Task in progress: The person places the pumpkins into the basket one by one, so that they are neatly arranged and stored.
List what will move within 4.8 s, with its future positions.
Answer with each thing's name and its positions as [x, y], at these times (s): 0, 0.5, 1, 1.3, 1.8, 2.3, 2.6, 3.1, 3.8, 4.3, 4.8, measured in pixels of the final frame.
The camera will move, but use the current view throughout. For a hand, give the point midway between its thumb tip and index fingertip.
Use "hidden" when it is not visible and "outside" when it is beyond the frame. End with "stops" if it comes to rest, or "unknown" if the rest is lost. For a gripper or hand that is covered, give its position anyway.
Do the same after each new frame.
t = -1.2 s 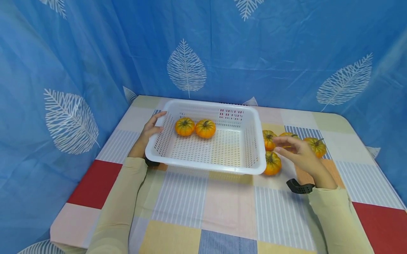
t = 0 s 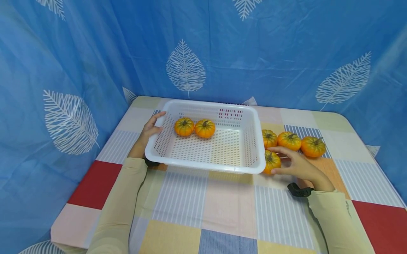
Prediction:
small orange pumpkin: [270, 163] [271, 162] [275, 160] [278, 155] [282, 143] [275, 133] [268, 125] [251, 116] [237, 116] [230, 119] [227, 123]
right hand: [272, 161] [272, 161] [278, 158] [283, 153] [288, 141] [281, 130] [273, 123] [256, 114] [240, 113] [233, 116] [230, 120]

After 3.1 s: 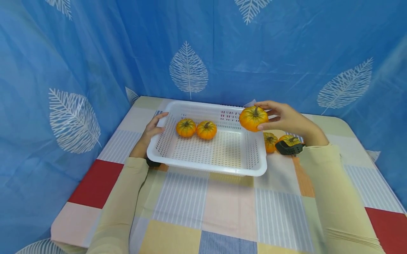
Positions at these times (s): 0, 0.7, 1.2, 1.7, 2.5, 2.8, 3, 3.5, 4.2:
small orange pumpkin: [254, 119] [239, 119] [232, 121] [229, 124] [228, 131] stops
right hand: [258, 116] [242, 115] [235, 118] [232, 122] [231, 128] [231, 129] [231, 130] [231, 126] [237, 127]

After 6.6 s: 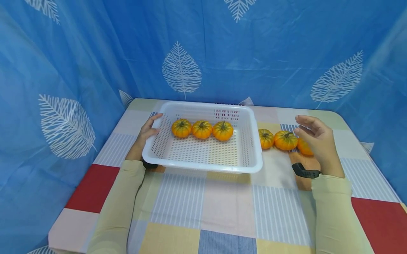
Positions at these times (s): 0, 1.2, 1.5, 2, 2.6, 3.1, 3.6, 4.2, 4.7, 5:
small orange pumpkin: [308, 145] [308, 145] [310, 145] [310, 145] [316, 142] [318, 135] [312, 128] [298, 126] [287, 126] [282, 129]
right hand: [298, 122] [320, 136] [316, 138] [315, 140] [322, 137] [324, 131] [319, 124] [304, 120] [292, 121] [286, 124]

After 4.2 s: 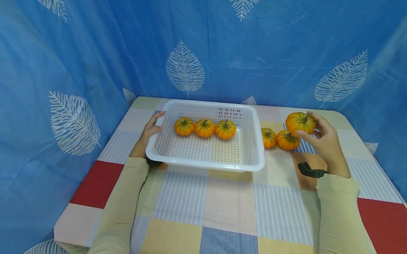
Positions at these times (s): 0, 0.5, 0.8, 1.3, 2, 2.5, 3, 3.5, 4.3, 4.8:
small orange pumpkin: [300, 125] [290, 125] [285, 128] [273, 127] [245, 124] [229, 121] [215, 122] [205, 124] [191, 129] [185, 136]
right hand: [307, 120] [294, 120] [289, 123] [277, 123] [248, 121] [231, 118] [216, 119] [206, 121] [192, 127] [185, 134]

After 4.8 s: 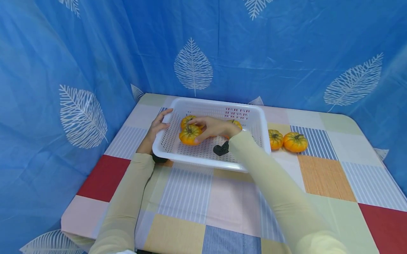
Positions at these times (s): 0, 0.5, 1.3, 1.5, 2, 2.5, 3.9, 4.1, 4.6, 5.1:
small orange pumpkin: [191, 135] [187, 138] [182, 143] stops
right hand: [191, 132] [188, 136] [183, 140] [183, 140] [185, 139] [188, 136] [210, 113] [217, 108] [229, 105] [244, 110]

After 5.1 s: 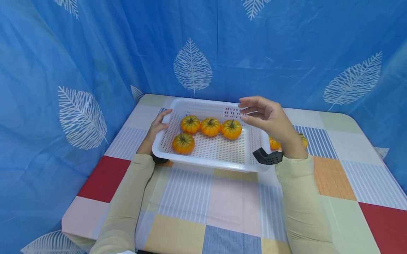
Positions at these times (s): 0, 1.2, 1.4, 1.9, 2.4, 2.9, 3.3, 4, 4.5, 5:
small orange pumpkin: [297, 142] [297, 142] [297, 142] [297, 142] [297, 142] [295, 142] [296, 142] [297, 141] [299, 139] [300, 132]
right hand: [243, 110] [289, 122] [290, 122] [302, 123] [304, 129] [302, 135] [300, 137] [301, 137] [305, 134] [306, 127]

